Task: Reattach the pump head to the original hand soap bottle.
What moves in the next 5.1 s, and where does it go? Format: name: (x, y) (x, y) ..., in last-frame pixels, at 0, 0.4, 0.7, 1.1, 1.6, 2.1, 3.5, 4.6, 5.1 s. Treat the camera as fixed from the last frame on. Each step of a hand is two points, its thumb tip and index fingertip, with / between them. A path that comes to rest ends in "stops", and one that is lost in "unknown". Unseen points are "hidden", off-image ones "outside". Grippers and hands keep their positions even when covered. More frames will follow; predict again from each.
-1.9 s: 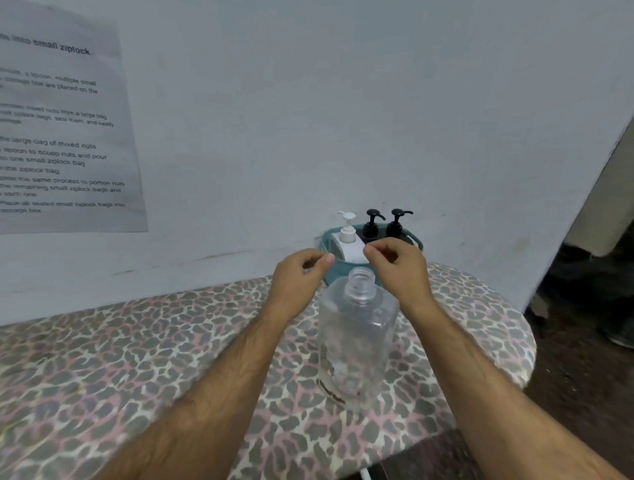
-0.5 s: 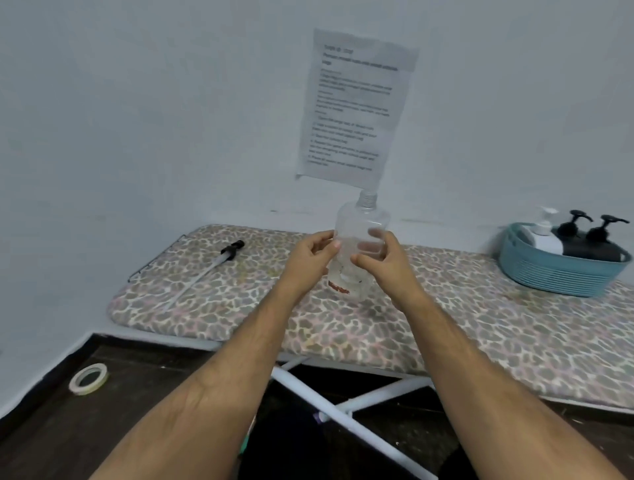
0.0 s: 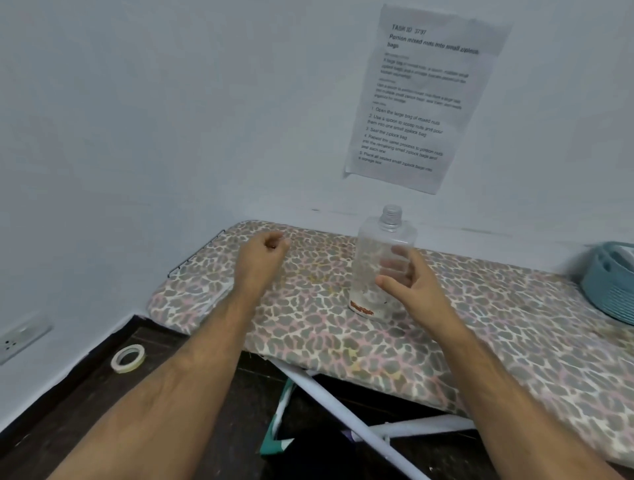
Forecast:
black pump head with tube: (272, 252) (270, 248) (302, 213) (352, 95) (382, 10) outside (409, 175) (399, 194) (400, 195)
left hand: (288, 238)/(279, 232) (280, 255)/(265, 254) (310, 217)/(300, 214) (350, 115)/(350, 108) (374, 43)/(380, 37) (395, 37)/(392, 36) (399, 197)/(402, 181) (400, 203)/(385, 182) (407, 203)/(401, 199)
right hand: (375, 276)/(390, 247) (375, 278)/(388, 248) (375, 278)/(388, 248) (376, 278)/(388, 249) (374, 278)/(388, 249) (375, 279)/(390, 249) (374, 279)/(388, 248) (380, 246)/(389, 222) (380, 247)/(391, 225)

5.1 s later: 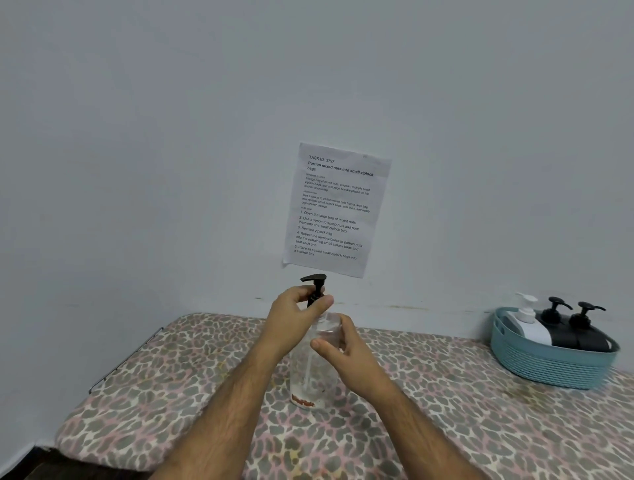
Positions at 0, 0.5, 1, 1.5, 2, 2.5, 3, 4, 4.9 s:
clear plastic soap bottle: (316, 358) (317, 357) (316, 359) (315, 358) (316, 358) (316, 358) (316, 358) (314, 357) (372, 334)
black pump head with tube: (317, 295) (318, 298) (318, 297) (317, 297) (317, 296) (318, 297) (318, 296) (317, 296) (375, 279)
left hand: (330, 296)/(326, 292) (311, 300)/(318, 287) (329, 303)/(311, 280) (336, 307)/(320, 288) (324, 306)/(325, 285) (327, 307)/(315, 285) (330, 307)/(326, 299) (320, 305)/(322, 292) (356, 334)/(354, 315)
right hand: (312, 337)/(321, 315) (312, 337)/(321, 317) (311, 339)/(322, 313) (311, 340)/(324, 312) (312, 339)/(322, 314) (312, 340)/(321, 314) (311, 339)/(319, 313) (314, 339)/(317, 317) (381, 338)/(388, 320)

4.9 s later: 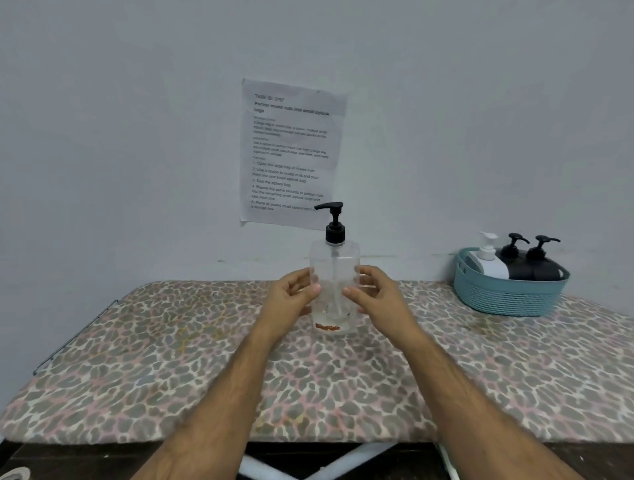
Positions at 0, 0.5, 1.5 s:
clear plastic soap bottle: (335, 284) (411, 260) (422, 261)
black pump head with tube: (335, 228) (415, 211) (426, 216)
left hand: (318, 285)/(315, 267) (400, 258)/(396, 246) (411, 264)/(394, 250)
right hand: (343, 287)/(350, 268) (421, 259)/(424, 243) (431, 261)/(445, 248)

